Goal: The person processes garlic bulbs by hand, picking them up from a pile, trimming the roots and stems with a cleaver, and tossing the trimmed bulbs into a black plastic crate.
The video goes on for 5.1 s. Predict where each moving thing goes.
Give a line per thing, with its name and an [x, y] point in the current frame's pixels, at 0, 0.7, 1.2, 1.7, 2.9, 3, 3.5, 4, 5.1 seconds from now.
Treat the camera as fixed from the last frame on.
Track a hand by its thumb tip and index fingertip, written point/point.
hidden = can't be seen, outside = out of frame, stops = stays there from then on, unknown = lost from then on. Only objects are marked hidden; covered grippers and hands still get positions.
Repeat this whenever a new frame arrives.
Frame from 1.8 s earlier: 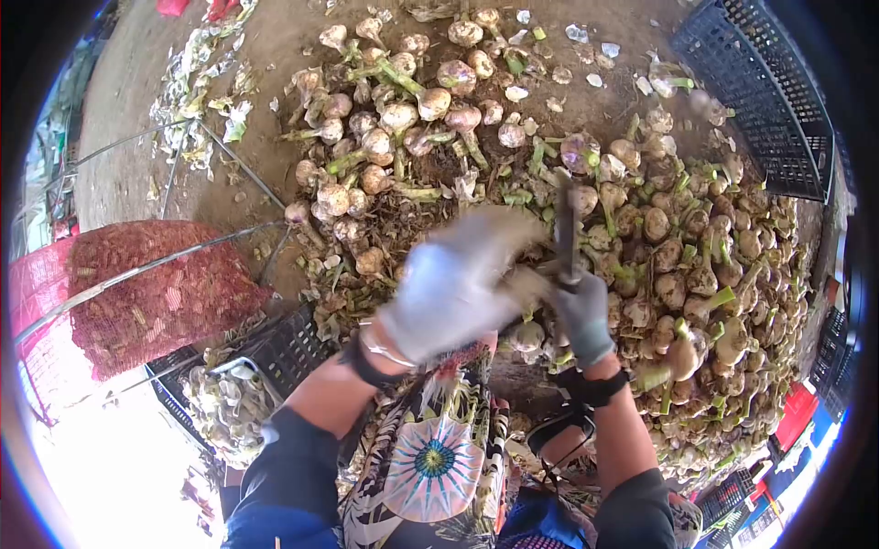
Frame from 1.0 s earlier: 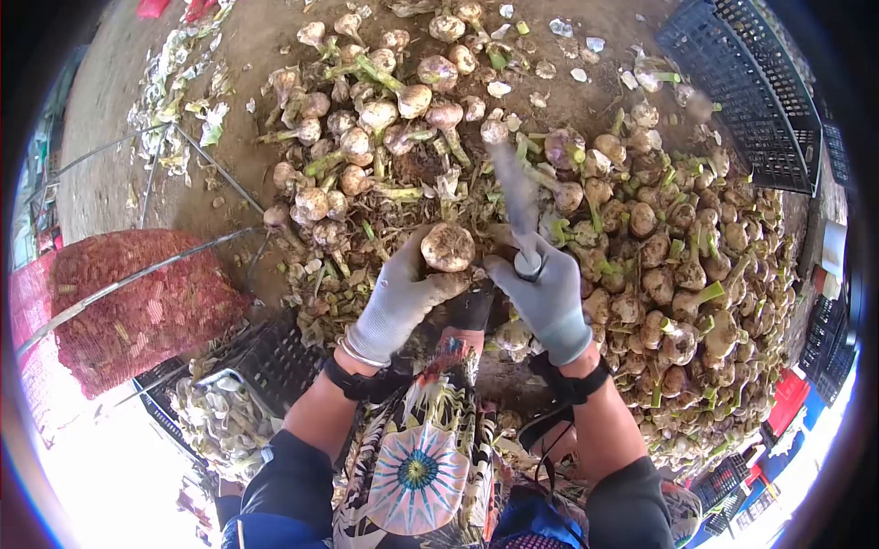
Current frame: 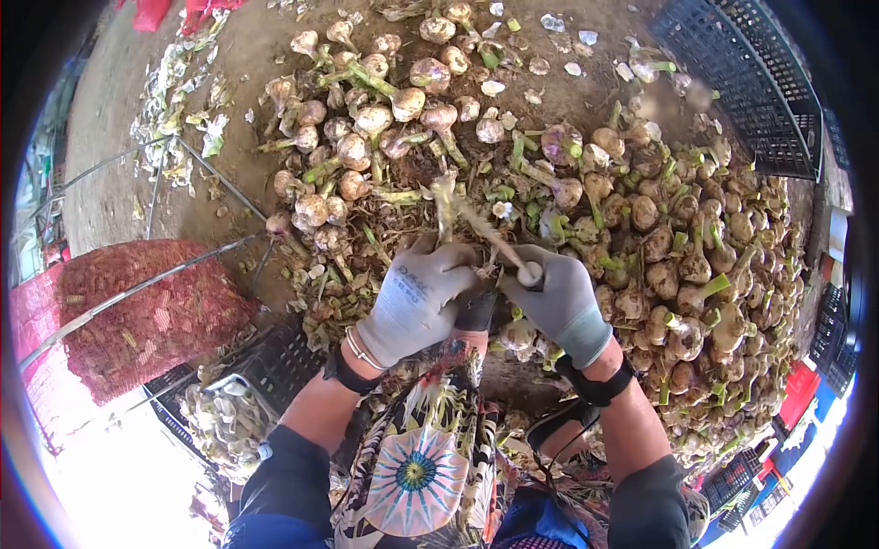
steel cleaver: [494, 240] [562, 229] [445, 281] [444, 283] [547, 224] [596, 218] [597, 215] [583, 213] [441, 306]
dirty brownish garlic bulb: [448, 261] [650, 247] hidden hidden hidden hidden hidden hidden hidden
tan garlic bulb with dry stem: hidden hidden [458, 258] [460, 263] [646, 242] hidden hidden hidden hidden
garlic bulb with muddy roots: [327, 239] [327, 239] [327, 239] [327, 239] [327, 239] [327, 239] [327, 239] [327, 239] [451, 268]
left hand: [458, 300]/[478, 279] [411, 298]/[409, 272] [463, 293]/[455, 244] [464, 311]/[457, 258] [550, 198]/[554, 158] [528, 217]/[539, 179] [427, 296]/[428, 270] [344, 253]/[323, 241] [467, 311]/[459, 250]
right hand: [510, 277]/[513, 256] [532, 287]/[533, 279] [480, 310]/[498, 280] [505, 298]/[510, 279] [512, 276]/[515, 265] [545, 258]/[548, 248] [552, 256]/[555, 247] [541, 260]/[544, 244] [510, 293]/[498, 269]

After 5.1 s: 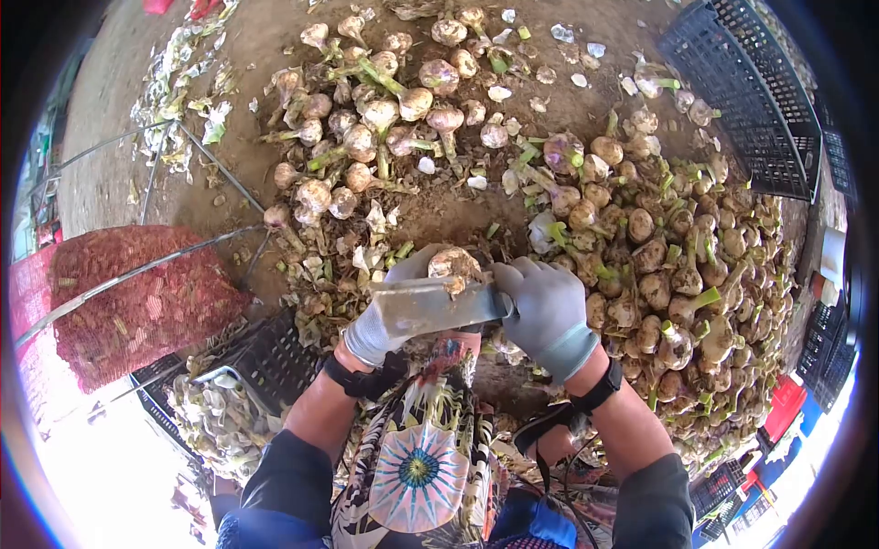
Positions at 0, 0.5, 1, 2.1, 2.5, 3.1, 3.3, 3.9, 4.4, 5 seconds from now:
steel cleaver: [439, 306] [510, 228] [555, 272] hidden [749, 169] [718, 158] [687, 106] hidden [670, 153] [627, 169]
garlic bulb with muddy roots: [453, 269] [458, 287] [660, 296] hidden hidden hidden hidden hidden hidden hidden
small pinkish garlic bulb: [494, 135] [494, 135] [494, 135] [494, 135] [494, 135] [494, 135] [494, 135] [494, 135] [494, 135] [523, 190]
left hand: [465, 313]/[460, 252] [470, 310]/[481, 277] [579, 211]/[600, 162] [437, 94]/[428, 61] [481, 65]/[469, 37] [512, 73]/[499, 58] [580, 137]/[572, 116] [556, 136]/[546, 100] [482, 127]/[455, 111] [510, 182]/[512, 165]
right hand: [508, 296]/[497, 273] [510, 282]/[511, 261] [528, 289]/[529, 282] unknown

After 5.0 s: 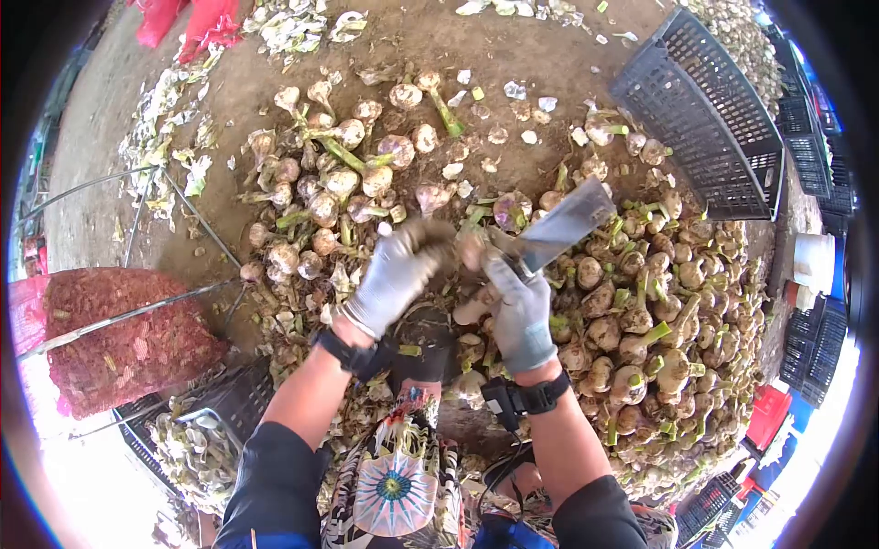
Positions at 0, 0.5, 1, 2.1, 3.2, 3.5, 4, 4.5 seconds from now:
steel cleaver: [560, 229] hidden [514, 213] [419, 298] [567, 245] [543, 223] [438, 308] [419, 321]
small pinkish garlic bulb: [471, 251] [788, 122] hidden hidden hidden hidden hidden hidden
large purple-tinged garlic bulb: [394, 151] [388, 142] [436, 267] [415, 324] [602, 312] hidden hidden hidden
pink garlic bulb with stem: [431, 196] [431, 196] [431, 196] [431, 196] [455, 207] [460, 267] [441, 280] [430, 289]
left hand: [452, 249]/[455, 232] [389, 166]/[385, 128] [442, 298]/[443, 243] [429, 374]/[433, 304] [452, 233]/[451, 199] [458, 296]/[464, 245] [443, 317]/[445, 267] [433, 322]/[434, 283]
right hand: [492, 261]/[490, 246] [806, 137]/[803, 128] [464, 269]/[468, 253] [482, 318]/[480, 299] [511, 281]/[508, 269] [484, 270]/[486, 251] [484, 321]/[480, 289] [474, 330]/[467, 305]

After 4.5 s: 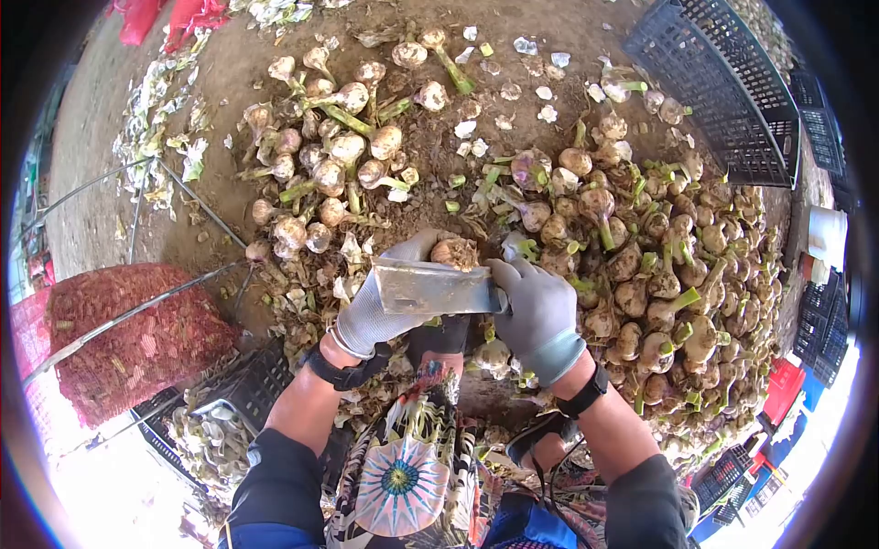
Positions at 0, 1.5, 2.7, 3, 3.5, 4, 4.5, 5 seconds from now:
steel cleaver: [439, 290] [571, 172] [476, 231] [477, 230] [559, 195] [455, 255] [436, 299] [478, 247]
cream garlic bulb with green stem: [386, 143] [476, 219] [438, 265] [591, 286] hidden hidden hidden hidden
small garlic bulb with stem: [372, 174] [372, 174] [372, 174] [372, 174] [441, 206] [445, 230] [450, 257] [454, 353]
left hand: [456, 291]/[455, 248] [492, 250]/[476, 190] [444, 311]/[464, 283] [543, 316]/[595, 285] [446, 222]/[443, 188] [463, 281]/[461, 239] [462, 295]/[456, 254] [457, 365]/[469, 310]
right hand: [499, 298]/[491, 270] [503, 220]/[497, 209] [493, 278]/[492, 251] [498, 282]/[493, 280] [497, 243]/[497, 225] [493, 279]/[494, 251] [498, 294]/[490, 263] [502, 288]/[502, 271]

